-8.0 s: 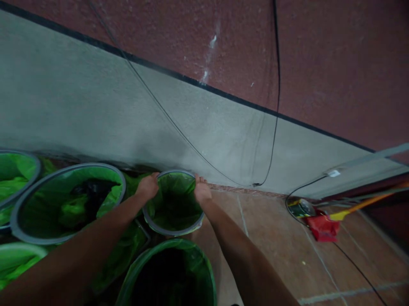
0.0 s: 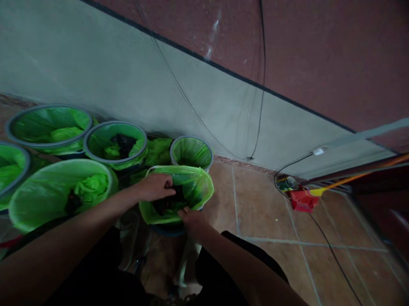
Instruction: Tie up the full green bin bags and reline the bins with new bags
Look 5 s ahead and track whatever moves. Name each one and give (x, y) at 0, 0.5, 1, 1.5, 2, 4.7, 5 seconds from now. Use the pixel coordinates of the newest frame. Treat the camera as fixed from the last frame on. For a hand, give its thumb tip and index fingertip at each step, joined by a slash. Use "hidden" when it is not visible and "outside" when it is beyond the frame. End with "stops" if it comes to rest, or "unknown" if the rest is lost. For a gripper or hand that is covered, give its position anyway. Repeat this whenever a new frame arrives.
full green drawstring bin bag: (177, 196) (177, 192) (182, 191) (185, 193) (182, 197) (178, 197) (177, 201)
left hand: (171, 193)/(169, 186) (165, 205)/(164, 210) (160, 214)/(165, 210) (165, 207)/(164, 210) unknown
right hand: (186, 222)/(179, 217) (195, 209)/(194, 207) (190, 211)/(190, 215) (173, 218)/(175, 224) (180, 233)/(177, 219) (212, 189)/(209, 180) (213, 172)/(210, 164)

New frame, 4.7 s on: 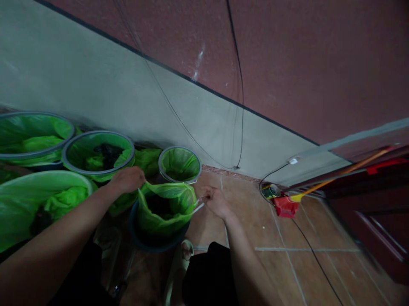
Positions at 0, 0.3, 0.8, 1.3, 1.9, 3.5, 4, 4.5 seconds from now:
full green drawstring bin bag: (166, 209) (164, 213) (159, 217) (163, 219) (159, 220) stops
left hand: (147, 179)/(143, 185) (169, 168)/(166, 177) (182, 178)/(182, 182) (181, 197)/(177, 207) (177, 196)/(173, 204) (171, 203)/(171, 207) (172, 197)/(177, 200) (173, 194)/(173, 200)
right hand: (200, 200)/(197, 191) (199, 182)/(197, 175) (164, 189)/(166, 194) (193, 170)/(190, 175) (173, 203)/(175, 212) (176, 199)/(175, 200) (170, 201)/(171, 198) unknown

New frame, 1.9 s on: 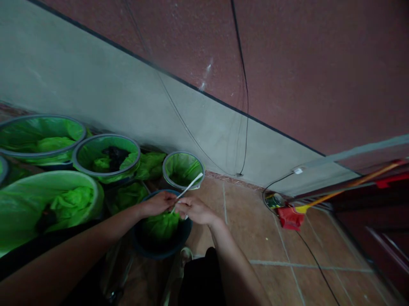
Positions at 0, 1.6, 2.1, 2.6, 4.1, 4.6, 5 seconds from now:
left hand: (179, 201)/(175, 209) (173, 208)/(173, 212) (175, 202)/(180, 206) (176, 199)/(176, 205) (178, 192)/(170, 201) (181, 204)/(177, 211) (179, 199)/(175, 205)
right hand: (176, 208)/(177, 217) (178, 204)/(177, 205) (173, 206)/(174, 203) unknown

